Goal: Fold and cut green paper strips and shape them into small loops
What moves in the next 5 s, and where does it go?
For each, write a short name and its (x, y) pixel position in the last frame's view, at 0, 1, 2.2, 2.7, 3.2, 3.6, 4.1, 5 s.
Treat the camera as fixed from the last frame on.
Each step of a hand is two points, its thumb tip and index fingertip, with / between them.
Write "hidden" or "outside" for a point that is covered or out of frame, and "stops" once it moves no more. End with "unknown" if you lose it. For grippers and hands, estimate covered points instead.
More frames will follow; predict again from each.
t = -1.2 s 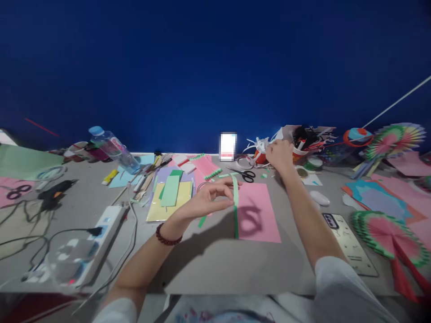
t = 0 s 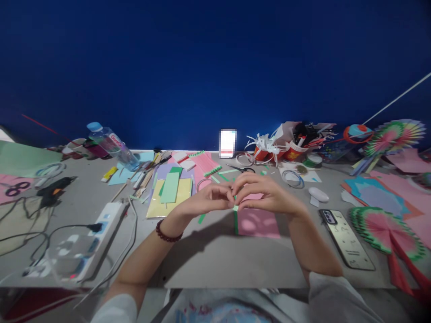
light green paper strip: (235, 203) (236, 205) (238, 201) (237, 203) (238, 201) (237, 200) (238, 196) (233, 185)
left hand: (237, 206)/(233, 210) (237, 206)/(233, 210) (234, 207)/(233, 211) (235, 206)/(234, 210) (235, 206)/(233, 210) (236, 208)/(233, 212) (233, 198)/(233, 199) (229, 190)/(229, 193)
right hand: (237, 208)/(236, 207) (237, 215)/(232, 204) (235, 212)/(231, 196) (237, 211)/(231, 198) (239, 208)/(232, 199) (238, 203)/(234, 200) (239, 200)/(235, 195) (244, 176)/(243, 177)

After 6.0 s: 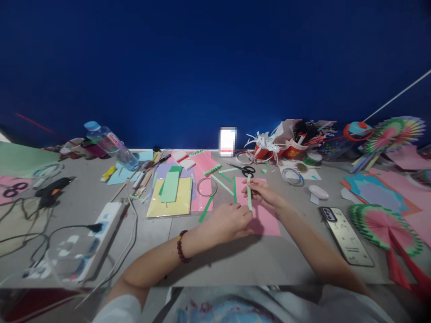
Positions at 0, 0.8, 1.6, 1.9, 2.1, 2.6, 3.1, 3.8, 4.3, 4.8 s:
pink paper sheet with green edge: (259, 210) (268, 212) (272, 209) (270, 205) stops
light green paper strip: (249, 194) (266, 205) (249, 210) (247, 209) stops
left hand: (251, 231)/(246, 220) (262, 249)/(260, 222) (260, 242)/(254, 217) (260, 239)/(255, 218) (259, 239)/(255, 216) (255, 235)/(249, 214) stops
right hand: (245, 185)/(244, 182) (252, 190)/(251, 192) (244, 203)/(246, 203) stops

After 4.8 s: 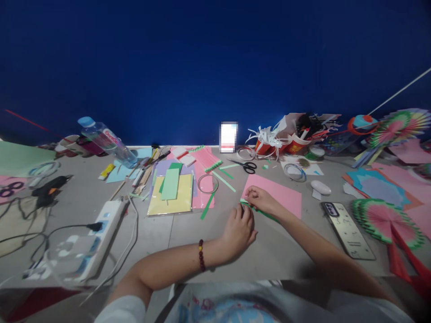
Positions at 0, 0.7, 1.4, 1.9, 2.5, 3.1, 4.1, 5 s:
light green paper strip: (247, 204) (247, 204) (249, 205) (249, 205) (249, 205) (249, 205) (256, 208) (257, 208)
left hand: (257, 231)/(251, 210) (256, 231)/(250, 209) (256, 227)/(248, 209) (256, 226)/(249, 209) (256, 227)/(248, 209) (255, 227)/(248, 208) (244, 219)/(245, 213) (242, 214)/(244, 211)
right hand: (244, 198)/(246, 196) (245, 199)/(246, 199) (244, 200)/(246, 199) (244, 199)/(245, 199) (245, 200)/(245, 199) (245, 200)/(245, 199) (252, 202)/(254, 200) (259, 207)/(260, 205)

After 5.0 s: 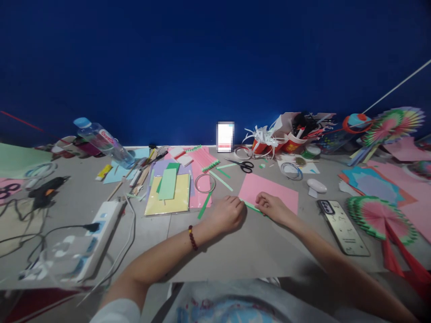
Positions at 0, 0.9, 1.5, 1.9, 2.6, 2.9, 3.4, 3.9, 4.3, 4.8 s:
pink paper sheet with green edge: (269, 197) (269, 197) (269, 197) (269, 197) (269, 197) (269, 197) (269, 197) (269, 199) (262, 194) (258, 195)
left hand: (240, 213)/(242, 210) (245, 217)/(245, 211) (243, 217)/(244, 209) (243, 215)/(243, 210) (244, 214)/(243, 211) (243, 214)/(243, 210) (243, 215)/(245, 206) (243, 217)/(244, 210) (244, 233)/(245, 217) (237, 231)/(243, 221)
right hand: (256, 206)/(257, 204) (260, 209)/(262, 207) (266, 213)/(267, 211) (266, 213)/(267, 210) (269, 212)/(273, 211) (263, 215)/(255, 205) (262, 228)/(257, 214) (267, 229)/(269, 216) (265, 224)/(268, 208) (259, 203)/(256, 200)

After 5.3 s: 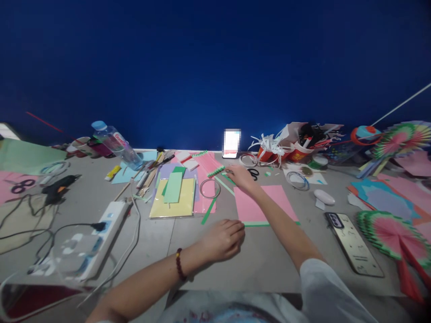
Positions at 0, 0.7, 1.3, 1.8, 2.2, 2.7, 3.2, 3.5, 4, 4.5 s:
light green paper strip: (228, 172) (228, 171) (236, 179) (222, 177) (205, 183) (214, 183) (216, 187) (217, 187) (217, 190) (222, 180)
thin roll of double-sided tape: (210, 188) (210, 188) (210, 188) (210, 188) (212, 189) (223, 183) (224, 177) (223, 178) (221, 173) (225, 173)
left hand: (239, 242)/(247, 234) (238, 241)/(245, 234) (229, 169)/(225, 169) (219, 169)/(217, 173) (210, 170)/(208, 174) (215, 183)/(212, 186) (221, 180)/(218, 182) (221, 179)/(219, 181) (219, 173)/(216, 175) (218, 173)/(218, 175)
right hand: (228, 173)/(224, 172) (228, 170)/(227, 172) (229, 170)/(233, 164) (224, 171)/(220, 169) (218, 194)/(213, 194) (225, 174)/(222, 175) (224, 174)/(221, 164) (225, 174)/(220, 168) (222, 172)/(224, 166) (223, 172)/(225, 170)

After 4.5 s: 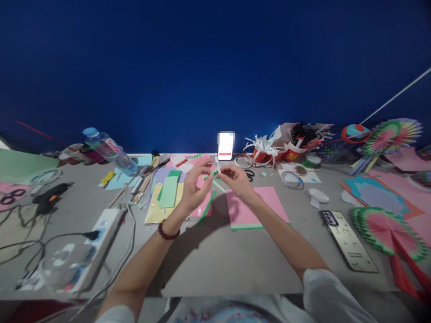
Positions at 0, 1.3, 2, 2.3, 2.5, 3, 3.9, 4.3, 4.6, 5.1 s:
thin roll of double-sided tape: (219, 176) (223, 190) (220, 188) stops
left hand: (212, 176)/(212, 178) (204, 167)/(203, 167) (215, 175)/(214, 176) stops
right hand: (217, 175)/(220, 172) (217, 177)/(222, 182) stops

